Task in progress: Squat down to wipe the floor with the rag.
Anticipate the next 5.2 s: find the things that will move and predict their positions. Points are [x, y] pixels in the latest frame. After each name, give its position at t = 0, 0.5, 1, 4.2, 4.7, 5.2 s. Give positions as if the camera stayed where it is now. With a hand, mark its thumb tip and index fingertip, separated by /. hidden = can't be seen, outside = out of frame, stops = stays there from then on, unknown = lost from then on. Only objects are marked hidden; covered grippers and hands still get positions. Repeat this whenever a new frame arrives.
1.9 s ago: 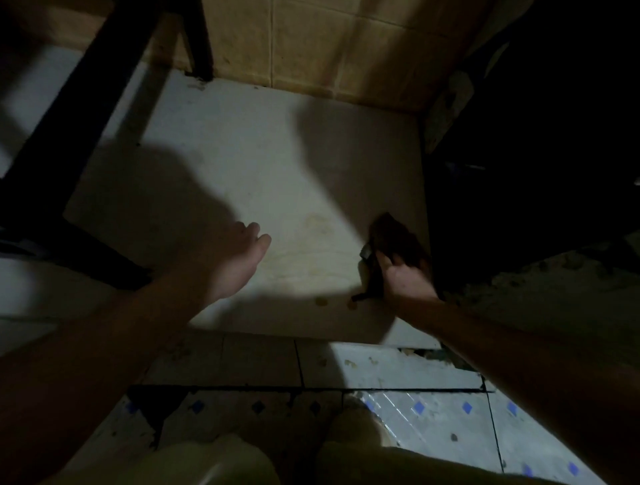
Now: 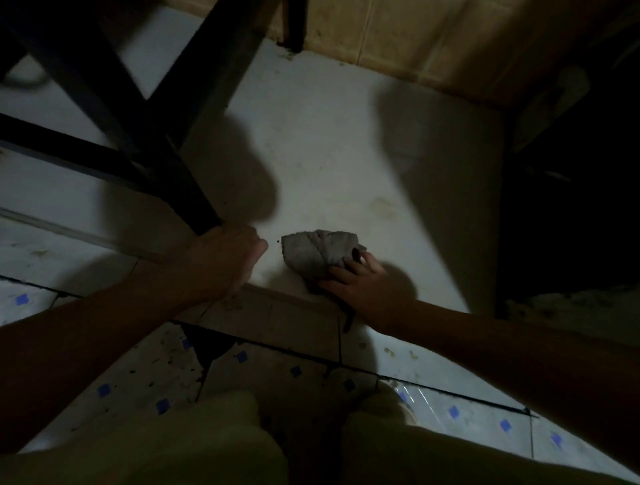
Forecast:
gray cleaning rag: [320, 255] [369, 272] [416, 288] [440, 296] [356, 286] [393, 293]

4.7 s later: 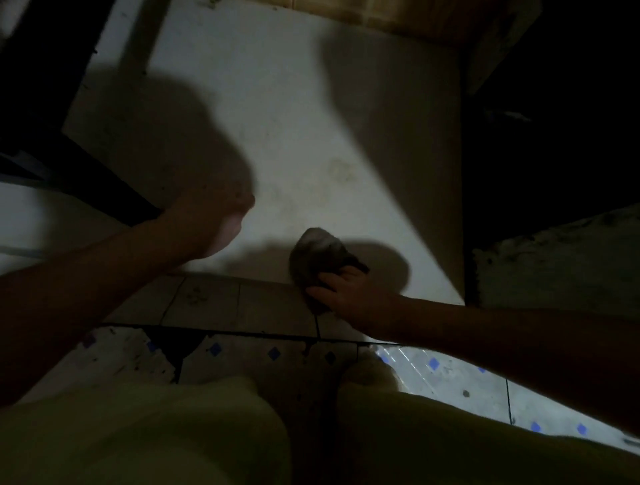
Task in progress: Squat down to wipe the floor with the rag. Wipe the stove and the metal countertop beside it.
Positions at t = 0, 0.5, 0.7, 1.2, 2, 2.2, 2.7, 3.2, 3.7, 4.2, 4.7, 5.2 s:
gray cleaning rag: [320, 259] [360, 260] [408, 260] [297, 237] [86, 301] outside outside hidden hidden hidden hidden hidden
right hand: [336, 294]/[308, 280] [381, 305]/[357, 291] [424, 317]/[402, 288] [298, 276]/[275, 252] [119, 325]/[89, 311] outside outside unknown

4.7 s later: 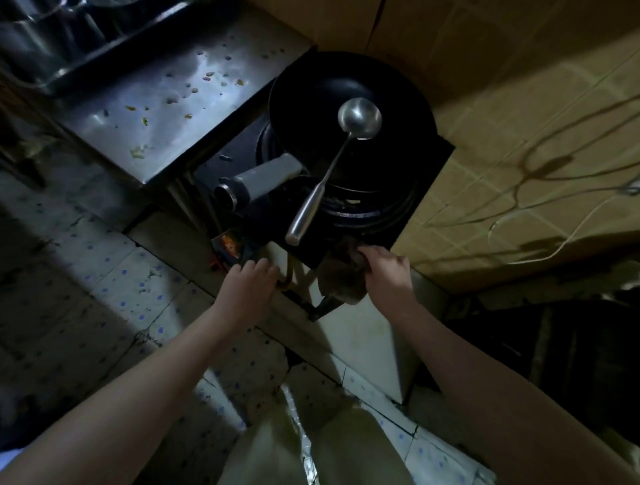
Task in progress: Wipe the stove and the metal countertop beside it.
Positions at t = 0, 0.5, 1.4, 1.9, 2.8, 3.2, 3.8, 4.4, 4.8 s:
gray cleaning rag: [343, 271] [340, 263] [345, 269] [337, 262] [358, 248] [325, 257] [312, 244] [251, 195] [232, 169]
left hand: [268, 285]/[274, 267] [268, 292]/[271, 279] [269, 295]/[271, 275] [265, 302]/[265, 286] [258, 307]/[258, 288] [247, 302]/[245, 287] [152, 225]/[167, 208] [137, 171]/[146, 159] [139, 128]/[157, 123]
right hand: [373, 269]/[359, 246] [341, 272]/[343, 250] [359, 266]/[353, 252] [341, 275]/[339, 258] [364, 263]/[360, 249] [338, 273]/[330, 258] [308, 266]/[319, 254] [244, 213]/[259, 201] [225, 181]/[237, 170]

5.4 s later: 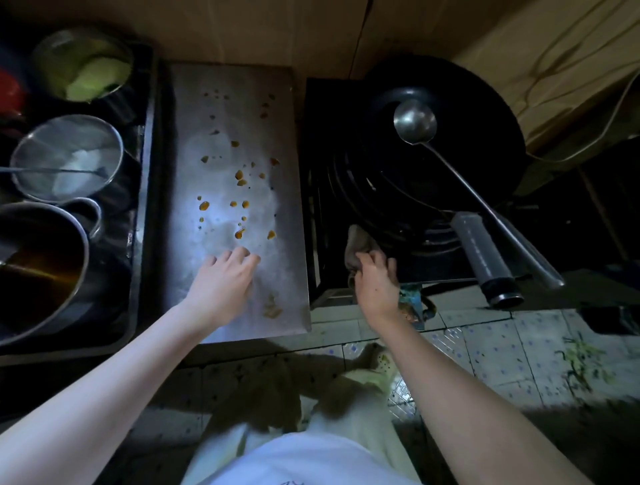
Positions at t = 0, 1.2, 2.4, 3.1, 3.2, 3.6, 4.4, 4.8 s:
gray cleaning rag: [359, 248] [326, 250] [182, 298] [177, 284] [170, 282] [258, 241] [233, 214] [203, 206]
left hand: [248, 273]/[254, 256] [219, 303]/[222, 280] [149, 396]/[146, 372] [144, 372]/[140, 348] [141, 376]/[136, 351] [161, 350]/[161, 326] [172, 312]/[170, 294] [178, 301]/[170, 285]
right hand: [362, 272]/[359, 253] [337, 266]/[330, 248] [212, 314]/[194, 304] [199, 302]/[184, 294] [190, 299]/[177, 293] [263, 252]/[257, 236] [250, 230]/[240, 219] [223, 220]/[206, 212]

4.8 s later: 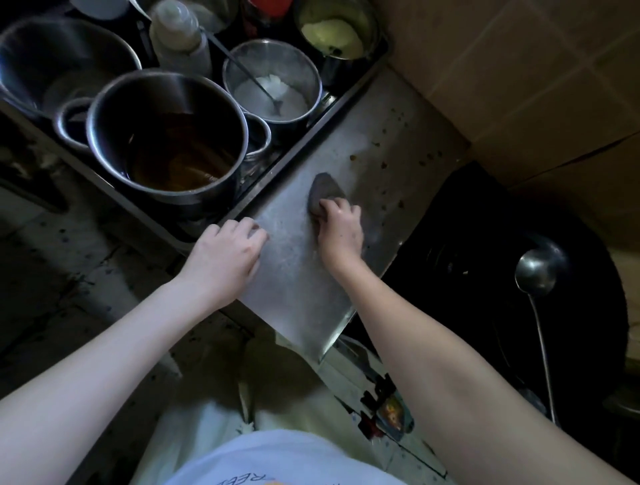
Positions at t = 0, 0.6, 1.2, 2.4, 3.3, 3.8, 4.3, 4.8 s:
gray cleaning rag: [325, 194] [370, 173] [349, 190] [399, 153] [410, 134] [426, 132] [364, 144] [394, 106]
left hand: [255, 255]/[259, 236] [261, 245]/[262, 225] [273, 233]/[273, 219] [305, 208]/[306, 196] [335, 185]/[338, 171] [325, 175]/[333, 164] [315, 188]/[318, 176] [296, 203]/[296, 192]
right hand: [331, 217]/[323, 200] [377, 186]/[371, 175] [362, 212]/[353, 199] [405, 164]/[399, 153] [421, 147]/[412, 134] [432, 143]/[431, 130] [377, 164]/[366, 149] [400, 117]/[397, 102]

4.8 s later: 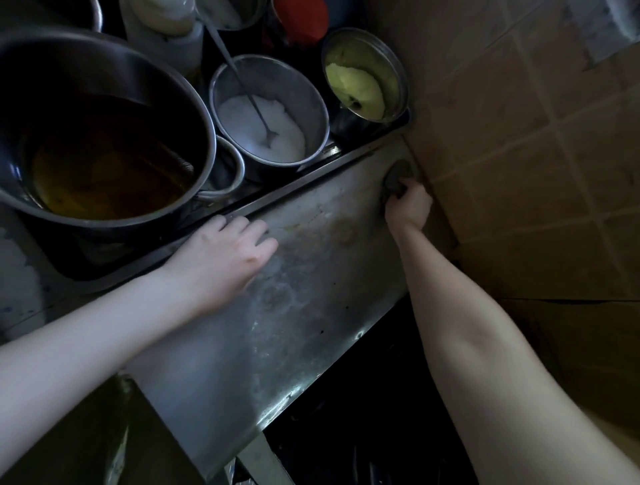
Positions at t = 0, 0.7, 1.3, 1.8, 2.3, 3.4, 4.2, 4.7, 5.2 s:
gray cleaning rag: [397, 181] [348, 209] [253, 266] [297, 224] [214, 303] [311, 303] [261, 259] [198, 294] [248, 282]
left hand: [250, 261]/[255, 246] [182, 296]/[193, 279] [119, 314]/[143, 283] [74, 325]/[98, 289] [54, 327]/[82, 291] [81, 340]/[104, 309] [76, 341]/[95, 306] [55, 344]/[81, 308] [65, 345]/[93, 306]
right hand: [400, 195]/[401, 178] [356, 234]/[350, 212] [260, 301]/[251, 280] [300, 255]/[293, 230] [239, 343]/[222, 319] [311, 332]/[310, 311] [269, 287]/[258, 260] [206, 345]/[192, 310] [253, 312]/[246, 287]

